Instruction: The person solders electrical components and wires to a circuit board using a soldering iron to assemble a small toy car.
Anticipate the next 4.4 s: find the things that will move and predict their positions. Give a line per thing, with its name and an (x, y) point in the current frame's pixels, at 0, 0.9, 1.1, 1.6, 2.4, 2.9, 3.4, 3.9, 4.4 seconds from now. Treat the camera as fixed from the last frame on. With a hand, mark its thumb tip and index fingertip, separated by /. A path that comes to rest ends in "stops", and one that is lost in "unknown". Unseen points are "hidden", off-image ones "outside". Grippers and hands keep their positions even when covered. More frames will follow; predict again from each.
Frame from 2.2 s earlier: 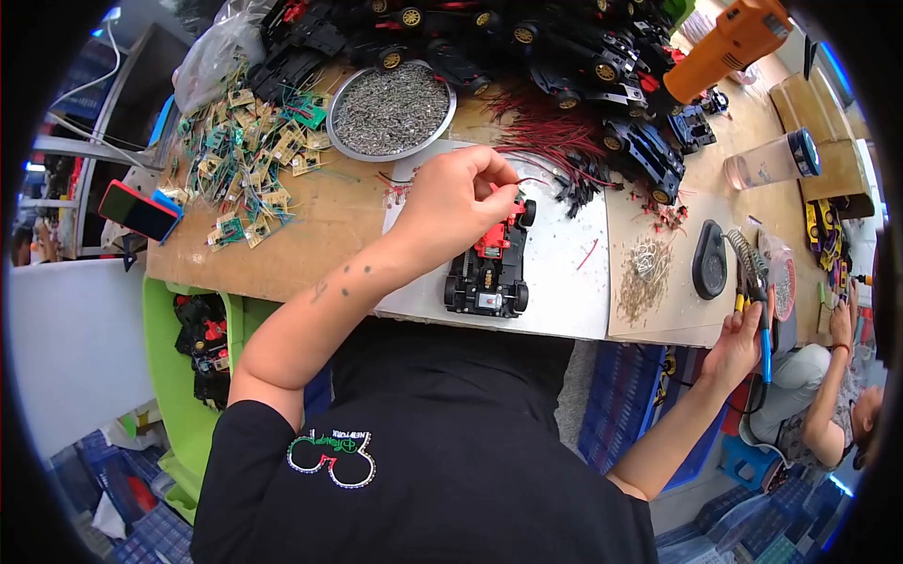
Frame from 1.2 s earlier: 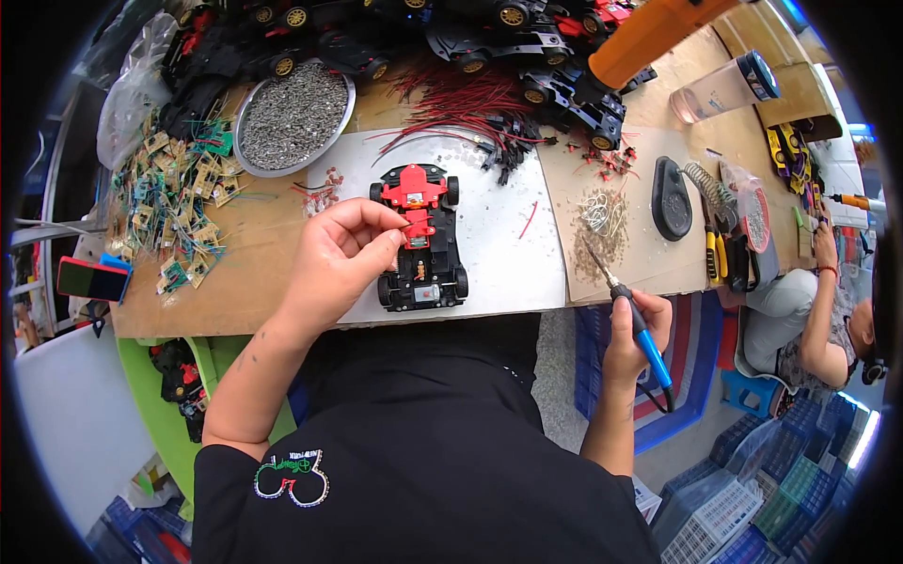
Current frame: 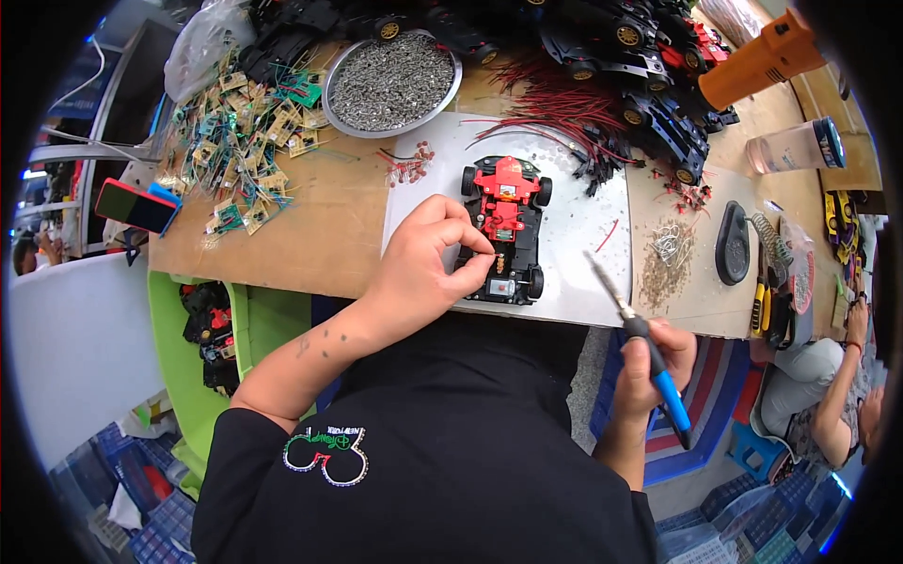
blue and black soldering iron: (643, 343) (586, 332) (649, 343) (640, 340) (558, 294) (574, 267) (582, 264) (533, 230) (522, 219)
green and tan circuit board with colored wires: hidden hidden hidden hidden hidden hidden hidden (322, 167) (294, 171)
left hand: (483, 262)/(480, 253) (485, 272)/(485, 265) (489, 274)/(487, 267) (479, 269)/(477, 262) (496, 261)/(487, 252) (404, 198)/(394, 173) (283, 142)/(275, 130) (330, 187)/(330, 178) (321, 166)/(312, 160)
right hand: (633, 339)/(652, 327) (567, 333)/(588, 315) (628, 337)/(653, 305) (622, 329)/(632, 320) (526, 290)/(529, 279) (539, 274)/(548, 251) (549, 265)/(552, 246) (492, 237)/(481, 216) (474, 231)/(466, 210)

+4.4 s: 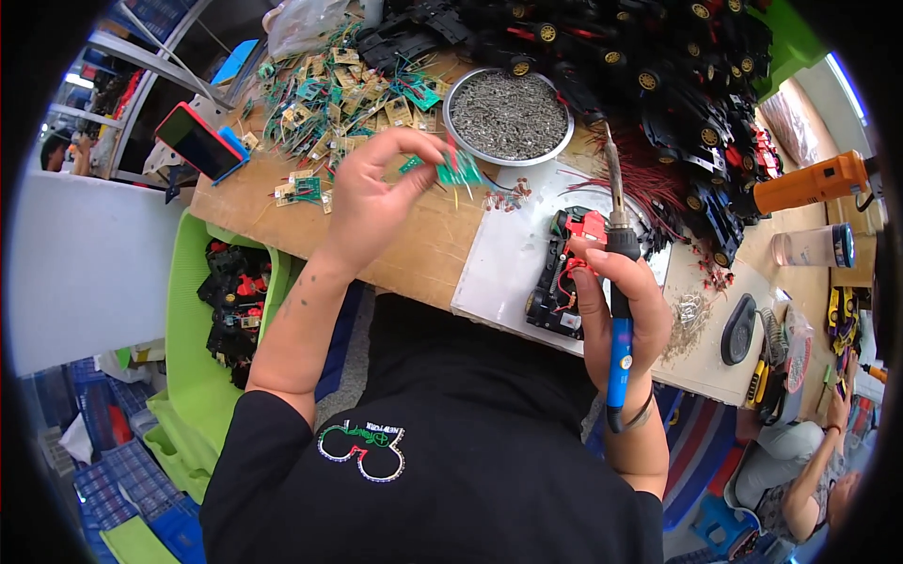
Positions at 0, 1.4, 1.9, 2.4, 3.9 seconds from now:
blue and black soldering iron: (621, 268) (621, 274) (635, 281) (640, 275) (668, 299)
green and tan circuit board with colored wires: (416, 166) (566, 271) (578, 278) (596, 280) (652, 270)
green circuit board with wires: (459, 172) (415, 174) stops
left hand: (443, 171)/(438, 162) (560, 229)/(579, 215) (557, 248)/(555, 258) (579, 245)/(573, 252) (635, 237)/(628, 239)
right hand: (575, 268)/(586, 251) (572, 278)/(594, 241) (588, 287)/(612, 251) (608, 283)/(628, 249) (639, 292)/(631, 247)

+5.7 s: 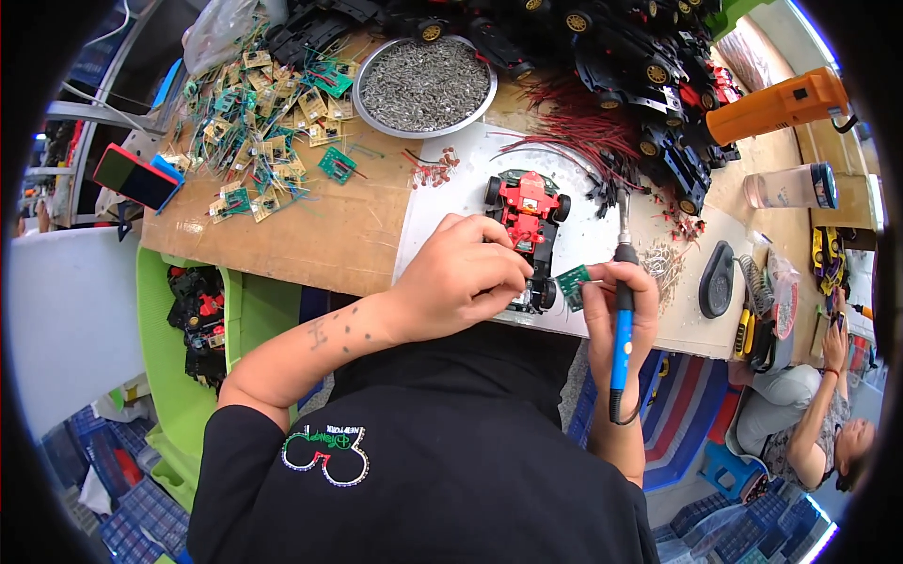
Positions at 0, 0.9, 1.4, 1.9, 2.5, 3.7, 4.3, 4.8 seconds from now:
blue and black soldering iron: (624, 293) (583, 275) (616, 348) (599, 345) (611, 269) (597, 336) (594, 332) (604, 256)
green and tan circuit board with colored wires: (573, 286) (540, 264) (548, 254) (550, 252) (547, 257) (542, 241) stops
left hand: (509, 289)/(514, 285) (520, 269)/(520, 260) (524, 255)/(520, 257) (525, 253)/(519, 257) (521, 255)/(517, 254) (518, 238)/(519, 238) stops
right hand: (586, 285)/(605, 265) (555, 268)/(558, 249) (576, 340)/(607, 303) (573, 336)/(598, 322) (566, 263)/(599, 229) (571, 329)/(595, 310) (571, 323)/(588, 302) (558, 251)/(583, 222)

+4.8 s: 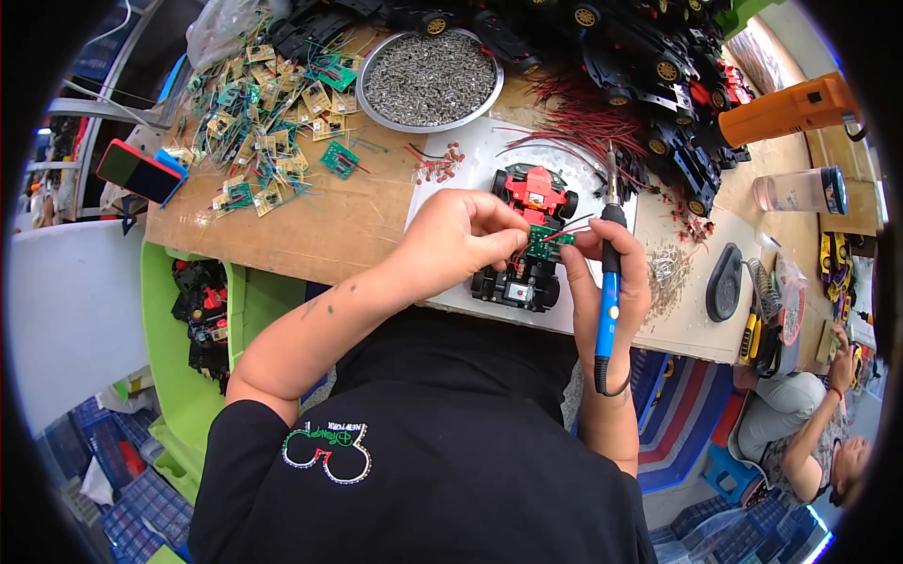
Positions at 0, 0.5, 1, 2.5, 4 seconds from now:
blue and black soldering iron: (611, 257) (585, 289) (576, 291) (595, 326) (675, 349)
green and tan circuit board with colored wires: (547, 244) (527, 267) (467, 264) (514, 285) (504, 284)
left hand: (528, 240)/(525, 232) (543, 235)/(539, 224) (491, 231)/(491, 233) (521, 253)/(517, 246) (512, 250)/(508, 244)
right hand: (564, 250)/(591, 221) (528, 293)/(562, 257) (542, 286)/(558, 262) (571, 316)/(592, 299) (667, 328)/(680, 320)

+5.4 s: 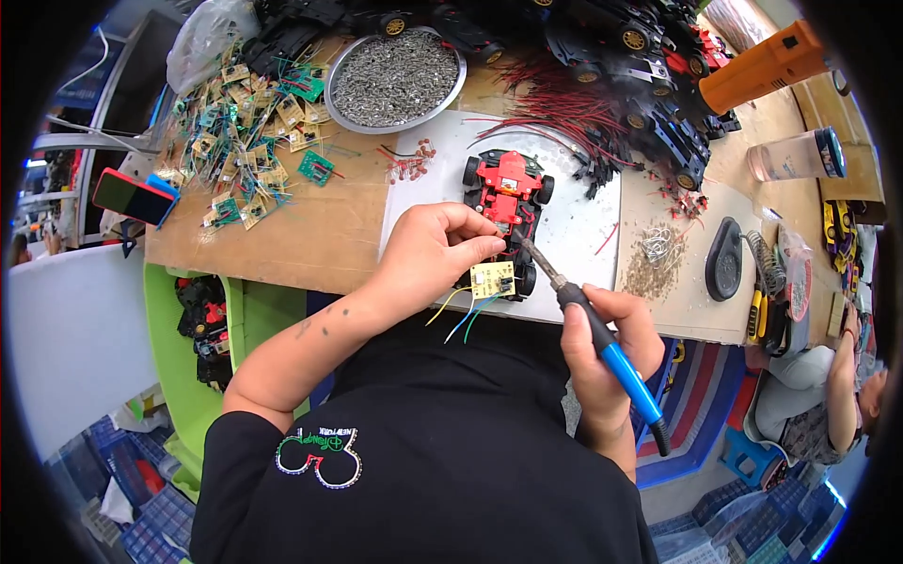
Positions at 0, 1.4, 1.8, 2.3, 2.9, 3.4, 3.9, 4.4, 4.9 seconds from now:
blue and black soldering iron: (593, 327) (581, 317) (572, 316) (580, 313) (545, 274) (550, 279) (602, 269) (586, 268) (585, 265)
green and tan circuit board with colored wires: (492, 279) (493, 274) (497, 273) (497, 272) (498, 255) (494, 244) (482, 239) (480, 245) (481, 246)
left hand: (497, 245)/(493, 239) (485, 236)/(479, 231) (480, 238)/(472, 236) (481, 238)/(472, 238) (483, 230)/(480, 226) (508, 207)/(504, 203) (487, 197)/(478, 194) (482, 201)/(473, 202) (480, 200)/(470, 201)
right hand: (564, 308)/(589, 292) (555, 308)/(576, 286) (546, 304)/(562, 281) (549, 304)/(570, 277) (509, 274)/(516, 252) (507, 287)/(521, 255) (558, 277)/(594, 229) (555, 255)/(574, 238) (556, 253)/(572, 235)

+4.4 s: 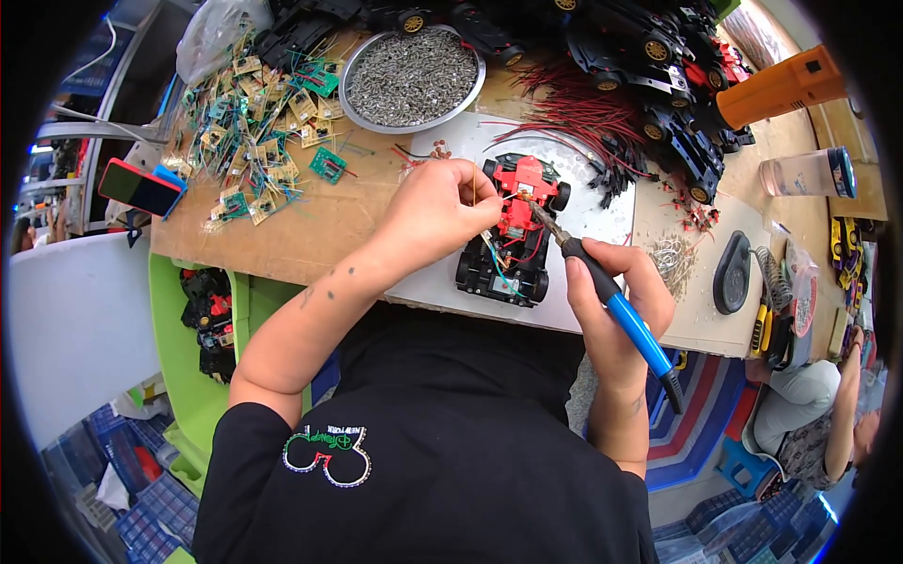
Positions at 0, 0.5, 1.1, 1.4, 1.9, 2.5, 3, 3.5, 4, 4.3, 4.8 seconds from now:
blue and black soldering iron: (598, 279) (597, 276) (617, 289) (622, 289) (617, 285) (605, 281) (612, 283) (621, 316) (612, 358) (598, 386) (585, 391)
left hand: (495, 205)/(486, 206) (494, 205)/(483, 205) (493, 203)/(482, 203) (510, 192)/(501, 182) (515, 197)/(509, 192) (515, 199)/(504, 203) (515, 200)/(504, 203) (507, 196)/(503, 194) (485, 291)/(492, 285) (485, 293)/(491, 287) (483, 300)/(483, 298)
right hand: (567, 265)/(588, 249) (568, 262)/(585, 246) (598, 273)/(613, 256) (595, 271)/(615, 256) (589, 270)/(609, 255) (578, 267)/(599, 252) (587, 270)/(606, 253) (596, 302)/(618, 285) (590, 346)/(610, 331) (578, 372)/(596, 359) (564, 380)/(581, 366)

